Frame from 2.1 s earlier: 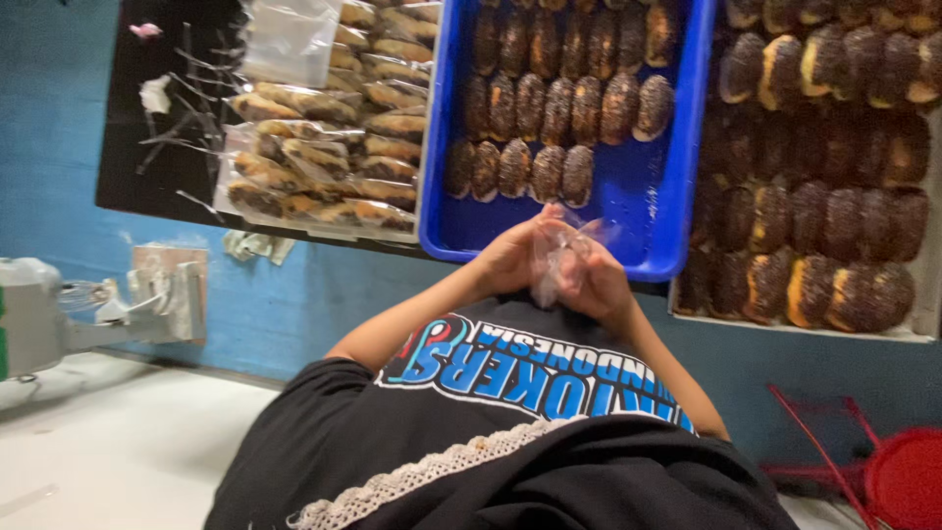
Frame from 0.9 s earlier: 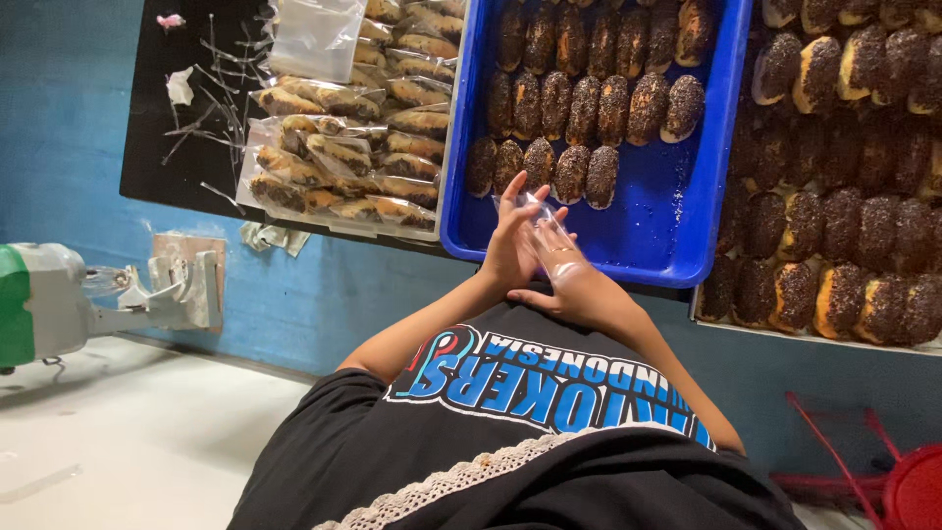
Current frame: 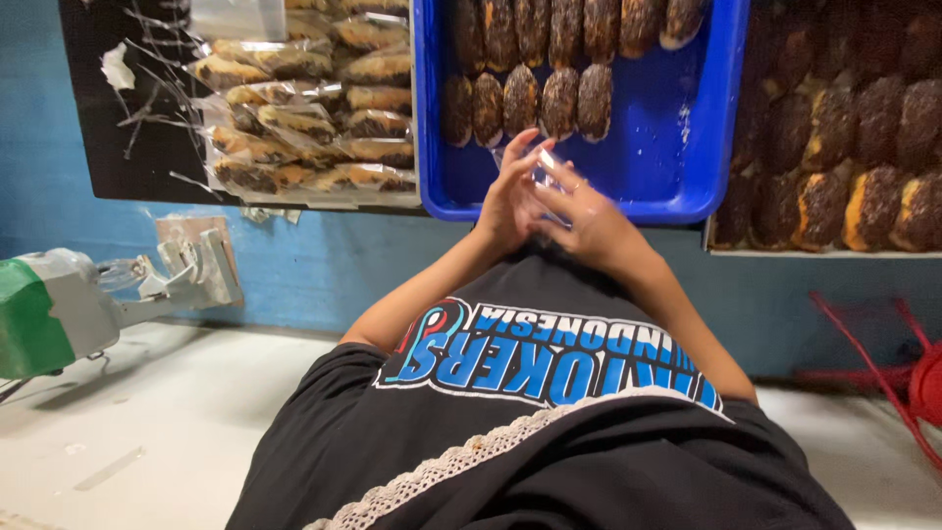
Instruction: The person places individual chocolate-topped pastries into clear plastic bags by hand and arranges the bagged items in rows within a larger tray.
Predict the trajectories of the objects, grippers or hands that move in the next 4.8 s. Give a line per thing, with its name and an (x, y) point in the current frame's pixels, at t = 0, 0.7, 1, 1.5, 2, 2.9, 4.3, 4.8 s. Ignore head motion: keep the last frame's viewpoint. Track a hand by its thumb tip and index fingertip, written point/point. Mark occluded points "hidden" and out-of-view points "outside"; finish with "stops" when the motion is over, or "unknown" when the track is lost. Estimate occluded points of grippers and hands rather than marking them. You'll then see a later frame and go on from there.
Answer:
chocolate-topped oval pastry: (595, 102) (595, 102) (595, 102) (595, 102) (595, 102) (595, 102) (625, 79) (655, 75)
clear plastic bag: (542, 184) (487, 121) (490, 120) (497, 125) (498, 132) (484, 130) (488, 126) (472, 104)
left hand: (533, 157)/(534, 132) (423, 112)/(440, 114) (424, 116)/(445, 117) (428, 109)/(448, 114) (433, 109)/(447, 114) (413, 118)/(426, 125) (417, 117)/(432, 122) (401, 96)/(414, 100)
right hand: (528, 227)/(523, 190) (595, 160)/(625, 135) (587, 165)/(629, 131) (523, 163)/(523, 161) (548, 145)/(528, 147) (590, 151)/(635, 92) (642, 99)/(664, 80) (692, 100)/(708, 83)

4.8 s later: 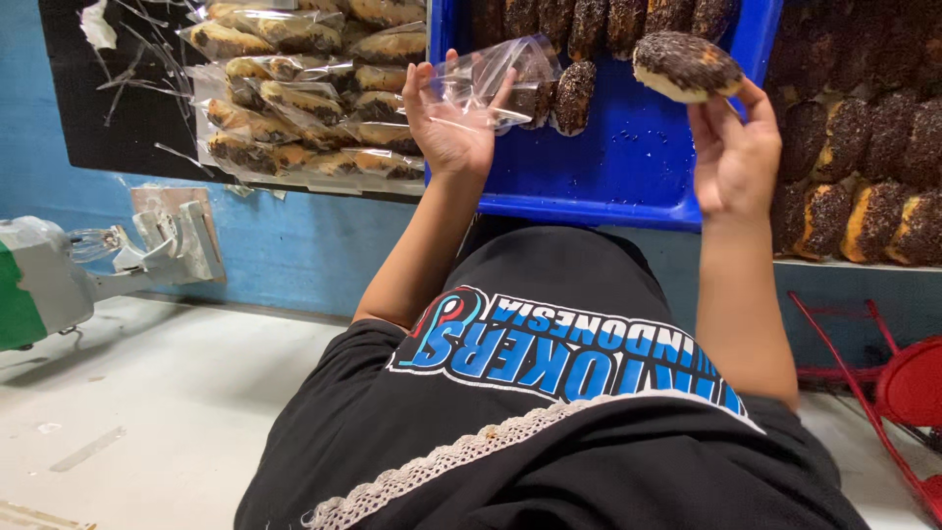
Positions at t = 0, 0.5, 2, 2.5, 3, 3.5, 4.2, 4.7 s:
chocolate-topped oval pastry: (686, 66) (619, 102) (569, 101) (543, 102) (512, 114) (534, 132) (449, 105) (303, 124)
clear plastic bag: (489, 84) (506, 73) (579, 91) (542, 90) (518, 112) (545, 135) (486, 95) (382, 114)
left hand: (415, 71)/(427, 76) (437, 59)/(446, 58) (559, 111)/(556, 52) (519, 103)/(541, 92) (479, 115)/(508, 102) (499, 126)/(544, 121) (434, 130)/(416, 98) (327, 93)/(325, 99)
right hand: (713, 94)/(731, 78) (652, 138)/(663, 117) (610, 125)/(624, 90) (621, 119)/(623, 91) (638, 107)/(643, 90) (598, 122)/(605, 98) (532, 66)/(539, 70) (435, 93)/(446, 96)

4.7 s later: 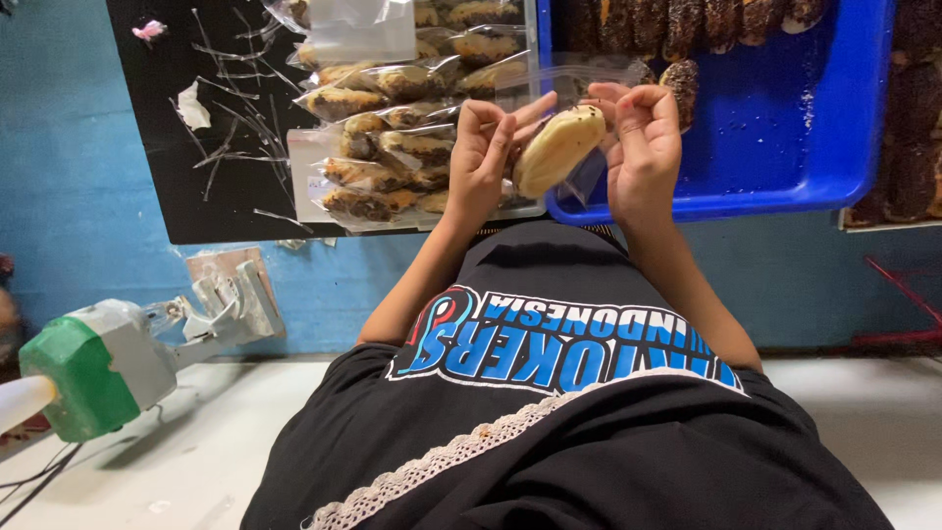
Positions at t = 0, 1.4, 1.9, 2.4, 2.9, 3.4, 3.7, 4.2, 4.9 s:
chocolate-topped oval pastry: (559, 149) (411, 177) (421, 156) (417, 157) (418, 157) (422, 152) (417, 152) (453, 128) (419, 161)
clear plastic bag: (565, 132) (410, 171) (422, 151) (418, 152) (418, 157) (422, 152) (417, 152) (454, 125) (419, 161)
left hand: (511, 121)/(506, 128) (353, 157)/(371, 130) (366, 143)/(380, 130) (375, 134)/(367, 120) (372, 139)/(369, 137) (365, 140)/(374, 141) (385, 143)/(378, 141) (420, 178)/(431, 171) (325, 165)/(331, 153)
right hand: (622, 103)/(629, 104) (599, 117)/(613, 90) (445, 113)/(454, 113) (448, 125)/(443, 105) (448, 129)/(449, 125) (464, 124)/(451, 135) (490, 117)/(466, 120) (461, 137)/(473, 114) (428, 184)/(405, 144)

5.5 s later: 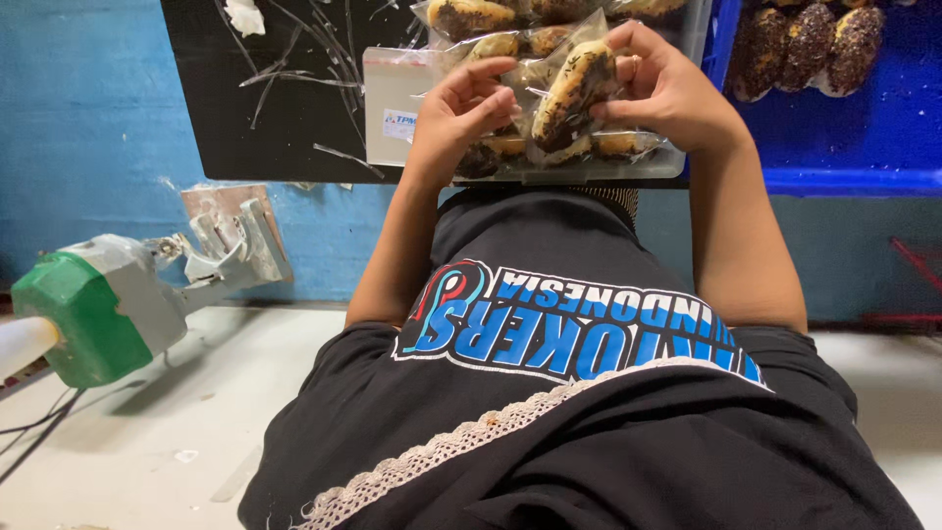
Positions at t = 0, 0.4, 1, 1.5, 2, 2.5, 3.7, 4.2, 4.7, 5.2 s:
chocolate-topped oval pastry: (573, 97) (584, 89) (551, 109) (560, 107) (551, 105) stops
clear plastic bag: (573, 93) (584, 86) (551, 109) (560, 107) (551, 105) stops
clear plastic bag: hidden hidden hidden hidden hidden hidden hidden outside (680, 87) (909, 69)
left hand: (508, 96)/(511, 65) (513, 85)/(517, 78) (424, 81)/(431, 75) (437, 87)/(444, 79) (519, 147)/(503, 63) (332, 50)/(332, 49) outside outside (671, 108)/(654, 106) (824, 73)/(830, 61)
right hand: (593, 114)/(600, 64) (605, 104)/(615, 56) (568, 126)/(569, 89) (571, 121)/(573, 92) (618, 105)/(596, 77) (596, 80)/(581, 66) (682, 93)/(663, 88) (706, 111)/(683, 104) (867, 141)/(720, 83) (939, 88)/outside

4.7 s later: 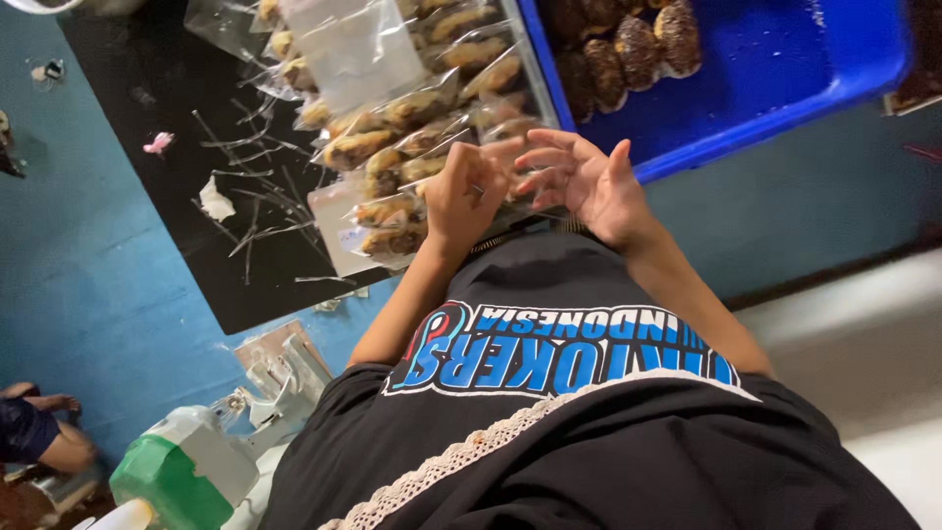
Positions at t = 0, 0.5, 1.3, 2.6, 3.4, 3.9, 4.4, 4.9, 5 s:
clear plastic bag: (497, 150) (663, 68) (761, 110) (703, 111) outside (748, 21) (736, 42) (739, 62) (740, 73)
left hand: (501, 166)/(486, 171) (599, 97)/(588, 92) (740, 98)/(729, 98) (730, 22)/(723, 55) (780, 85)/(751, 32) (738, 88)/(761, 11) (746, 94)/(740, 24) (706, 78)/(728, 37) (711, 90)/(727, 55)
right hand: (632, 140)/(530, 134) (703, 67)/(707, 65) (781, 60)/(778, 72) (788, 75)/(715, 81) outside (745, 34)/(687, 26) (757, 21)/(712, 23) (709, 114)/(686, 111) (690, 115)/(687, 114)

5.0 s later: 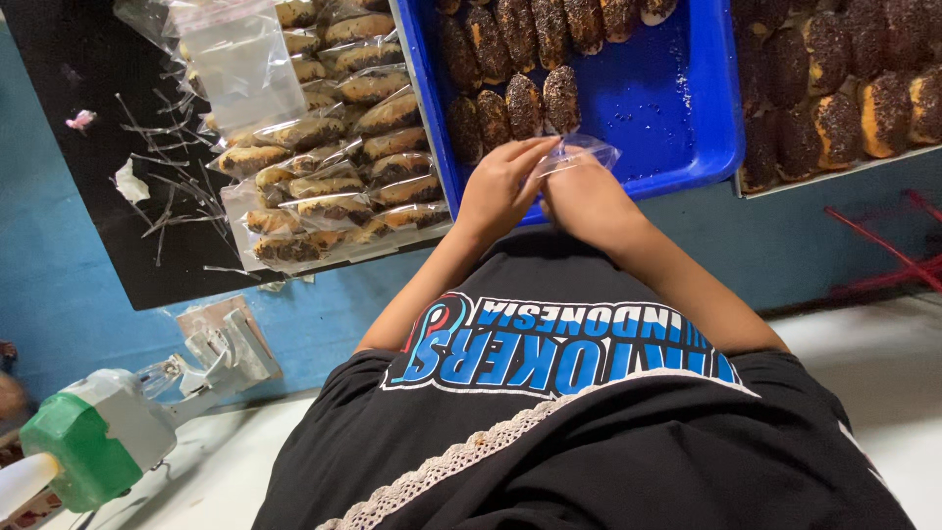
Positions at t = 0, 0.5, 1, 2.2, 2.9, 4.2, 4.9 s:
clear plastic bag: (577, 158) (572, 124) (553, 152) (486, 139) (469, 144) (504, 129) (524, 146)
chocolate-topped oval pastry: (561, 99) (561, 99) (561, 99) (561, 99) (570, 96) (556, 103) (508, 154)
left hand: (544, 170)/(559, 143) (546, 158)/(530, 112) (503, 118)/(497, 118) (498, 195)/(475, 102) (488, 204)/(457, 103) (523, 173)/(475, 82) (533, 193)/(501, 97)
right hand: (541, 184)/(542, 181) (554, 136)/(543, 130) (566, 148)/(539, 141) (589, 127)/(614, 94) (583, 124)/(609, 86) (612, 110)/(621, 79) (554, 143)/(548, 113)

